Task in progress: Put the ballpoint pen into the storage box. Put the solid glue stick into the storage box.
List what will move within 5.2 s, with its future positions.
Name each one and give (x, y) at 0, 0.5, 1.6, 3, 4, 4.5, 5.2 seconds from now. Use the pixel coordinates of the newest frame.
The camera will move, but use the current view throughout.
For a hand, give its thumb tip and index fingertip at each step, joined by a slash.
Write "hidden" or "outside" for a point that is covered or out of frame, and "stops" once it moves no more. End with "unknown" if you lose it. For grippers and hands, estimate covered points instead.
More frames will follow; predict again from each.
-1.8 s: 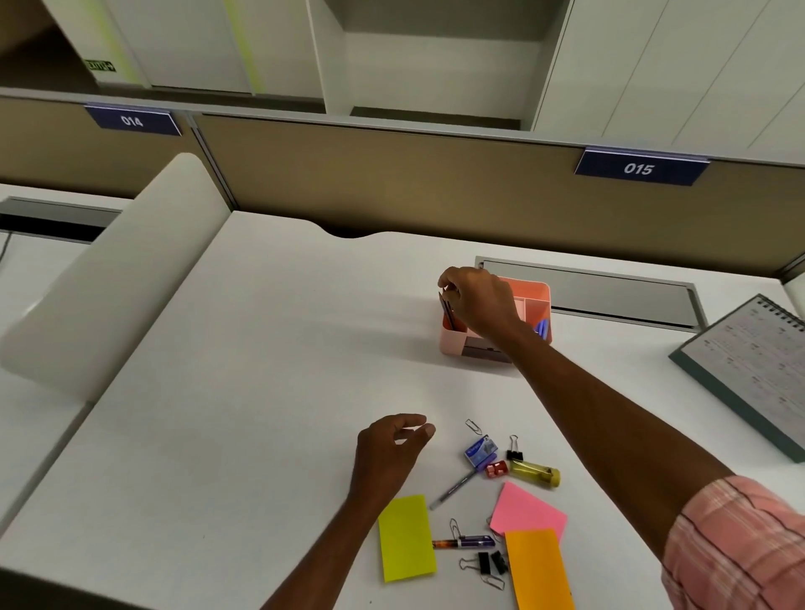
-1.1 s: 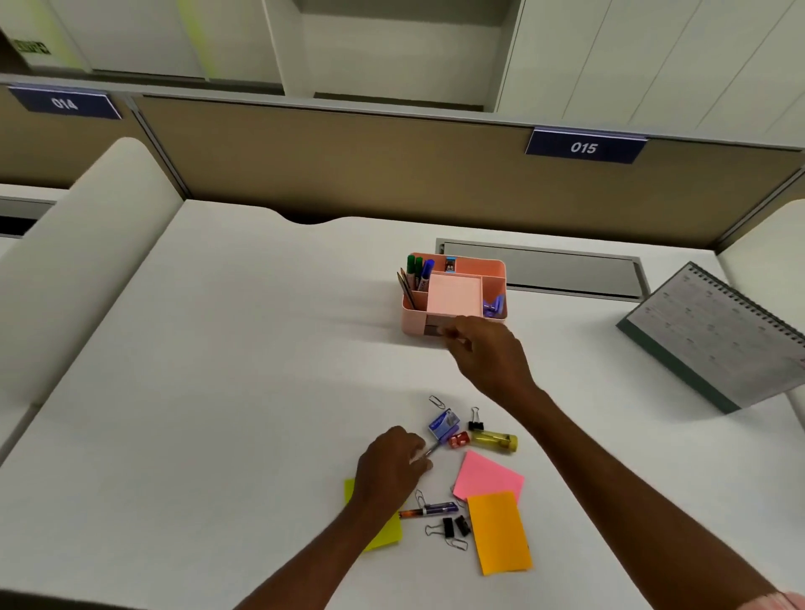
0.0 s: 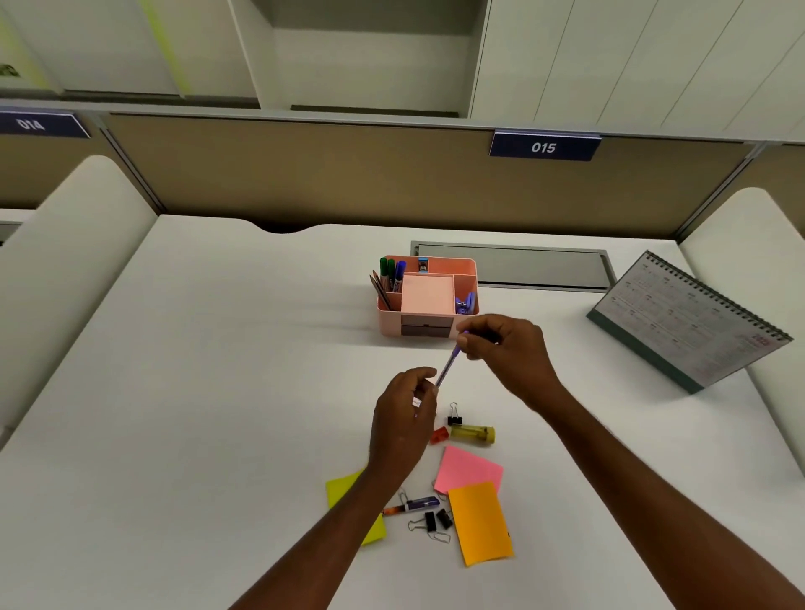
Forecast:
blue ballpoint pen: (450, 361) (479, 266) (468, 282) (468, 272) stops
dark blue and orange pen: (413, 506) (431, 500) (429, 485) (455, 328) (461, 269) stops
left hand: (429, 388)/(430, 372) (432, 507)/(422, 475) (424, 483)/(431, 472) (452, 340)/(449, 325) (410, 440)/(395, 382) (410, 439)/(395, 381) (413, 433)/(398, 387)
right hand: (463, 339)/(462, 328) (494, 251)/(494, 246) (477, 266)/(478, 263) (459, 320)/(453, 310) (463, 263)/(459, 261) (460, 262)/(454, 258) (461, 293)/(456, 280)

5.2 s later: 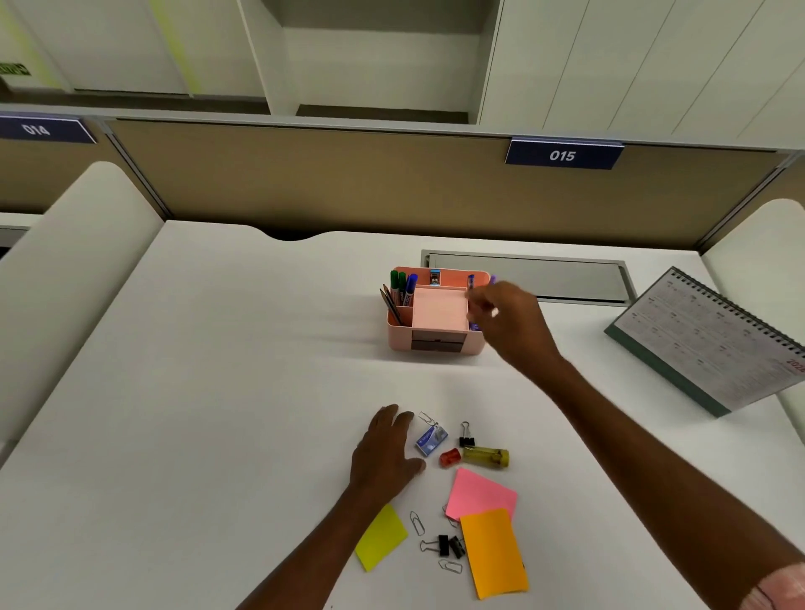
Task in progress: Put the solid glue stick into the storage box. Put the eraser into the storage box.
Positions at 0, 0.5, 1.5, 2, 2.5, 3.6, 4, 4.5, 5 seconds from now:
yellow glue stick: (485, 457) (477, 457) (427, 334) (426, 301) stops
small red sharpener: (450, 457) (450, 457) (450, 457) (450, 457) (450, 457) (453, 456) (467, 427) (465, 386) (449, 350)
left hand: (424, 456)/(408, 406) (446, 449)/(439, 420) (422, 334)/(427, 332) (411, 314)/(413, 311) (405, 314)/(411, 307) (455, 455)/(452, 438) (468, 430)/(465, 428) (457, 388)/(465, 389) (449, 351)/(448, 351)
right hand: (476, 312)/(472, 298) (493, 469)/(483, 445) (433, 348)/(433, 330) (429, 306)/(432, 300) (418, 308)/(424, 299) (481, 417)/(481, 405) (475, 447)/(475, 421) (463, 399)/(465, 372) (455, 361)/(451, 343)

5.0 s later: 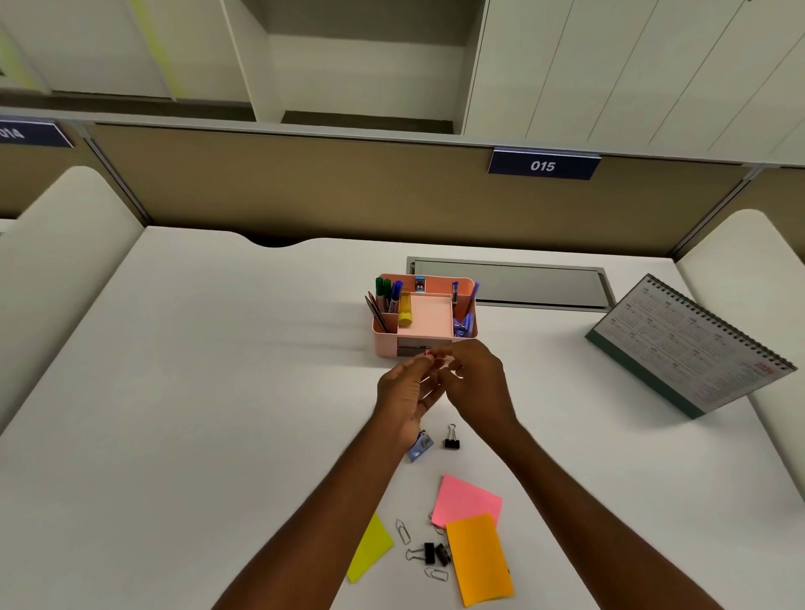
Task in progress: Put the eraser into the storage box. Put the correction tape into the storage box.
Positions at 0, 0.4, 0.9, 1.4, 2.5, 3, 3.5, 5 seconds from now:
small red sharpener: (434, 356) (427, 323) (418, 304) stops
blue and white eraser: (420, 445) (420, 445) (420, 445) (420, 445) (423, 442) (423, 446) (430, 382) (412, 282)
left hand: (434, 357)/(433, 357) (426, 333)/(429, 336) (409, 351)/(413, 355) (406, 362)/(411, 366) (416, 435)/(416, 429) (422, 453)/(414, 440) (432, 394)/(423, 372) (412, 388)/(405, 373)
right hand: (439, 367)/(436, 349) (429, 330)/(426, 320) (425, 308)/(420, 288) (422, 300)/(422, 280) (455, 456)/(453, 430) (453, 450)/(454, 428) (438, 381)/(438, 363) (411, 283)/(406, 277)

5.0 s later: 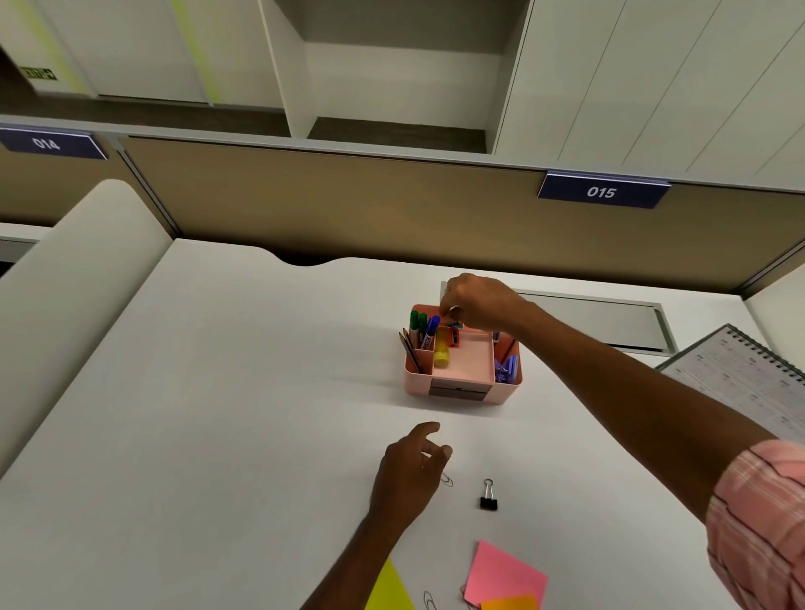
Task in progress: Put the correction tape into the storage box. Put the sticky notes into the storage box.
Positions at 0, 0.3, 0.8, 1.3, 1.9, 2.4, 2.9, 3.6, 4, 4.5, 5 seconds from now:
yellow-green sticky notes: (390, 591) (390, 591) (390, 591) (390, 591) (390, 591) (379, 608) (420, 548) (496, 344) (501, 303) (490, 323) (486, 326)
left hand: (447, 442)/(440, 421) (437, 445)/(433, 421) (417, 453)/(420, 430) (396, 473)/(399, 456) (367, 582)/(355, 553) outside/(353, 591) (408, 542)/(418, 535) (471, 333)/(479, 326) (483, 286)/(489, 284) (480, 309)/(481, 289) (479, 318)/(477, 305)
right hand: (449, 319)/(443, 311) (457, 317)/(441, 315) (458, 324)/(433, 314) (481, 326)/(439, 310) (450, 554)/(423, 524) outside (440, 543)/(426, 525) (538, 327)/(526, 332) (538, 290)/(531, 293) (513, 322)/(513, 317) (503, 328)/(511, 321)

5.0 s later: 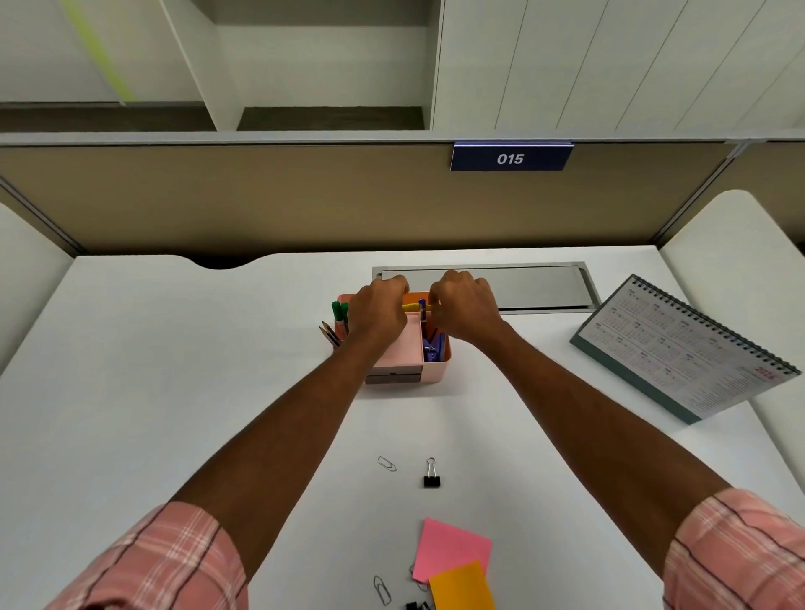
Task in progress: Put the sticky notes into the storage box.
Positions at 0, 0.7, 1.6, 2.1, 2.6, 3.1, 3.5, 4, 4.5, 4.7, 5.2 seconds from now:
orange sticky notes: (462, 589) (462, 589) (467, 605) (472, 609) (473, 549) (448, 368) (429, 282) (418, 301) (414, 307) stops
left hand: (402, 300)/(400, 287) (394, 301)/(396, 285) (468, 608)/(435, 557) (463, 587)/(449, 567) (462, 539)/(456, 533) (425, 360)/(426, 343) (404, 267)/(408, 263) (393, 286)/(400, 291) (401, 300)/(403, 296) (400, 303)/(402, 300) (414, 313)/(419, 307)
right hand: (429, 307)/(437, 298) (457, 310)/(451, 287) outside/(478, 561) outside/(493, 551) (500, 548)/(489, 541) (481, 367)/(474, 362) (465, 273)/(462, 274) (451, 297)/(443, 294) (424, 313)/(435, 300) (426, 312)/(435, 301) (444, 320)/(443, 304)

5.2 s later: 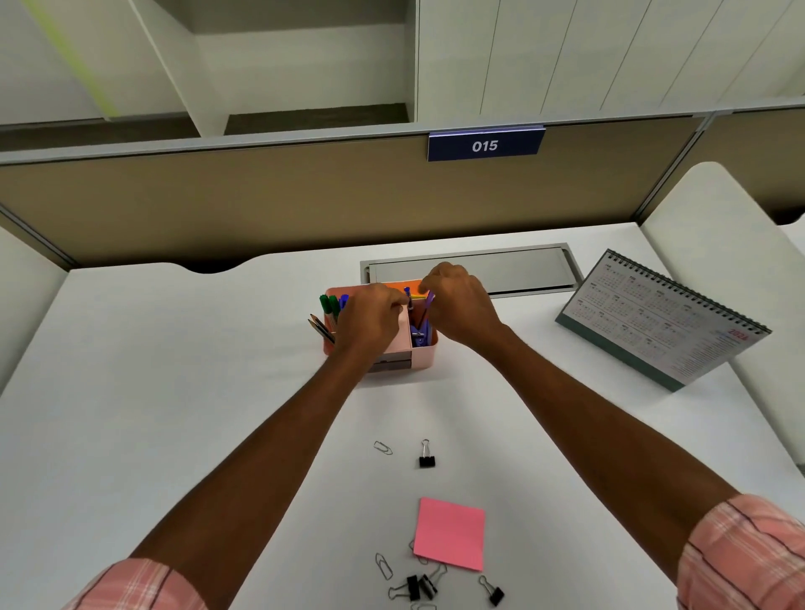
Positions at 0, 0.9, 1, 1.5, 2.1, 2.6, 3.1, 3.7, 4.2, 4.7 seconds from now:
pink sticky notes: (450, 535) (450, 535) (448, 537) (449, 543) (445, 440) (418, 331) (403, 269) (399, 289) stops
left hand: (398, 301)/(403, 295) (435, 544)/(426, 476) (434, 549)/(428, 480) (424, 521)/(424, 517) (422, 429)/(411, 404) (392, 330)/(386, 312) (380, 266)/(373, 258) (383, 289)/(383, 291) (383, 298)/(380, 294) (387, 297)/(387, 299)
right hand: (428, 306)/(427, 291) (458, 554)/(459, 492) (461, 563)/(462, 498) (468, 573)/(468, 504) (477, 428)/(466, 414) (443, 314)/(437, 310) (430, 259)/(421, 252) (414, 287)/(418, 283) (409, 296)/(413, 286) (417, 297)/(417, 286)

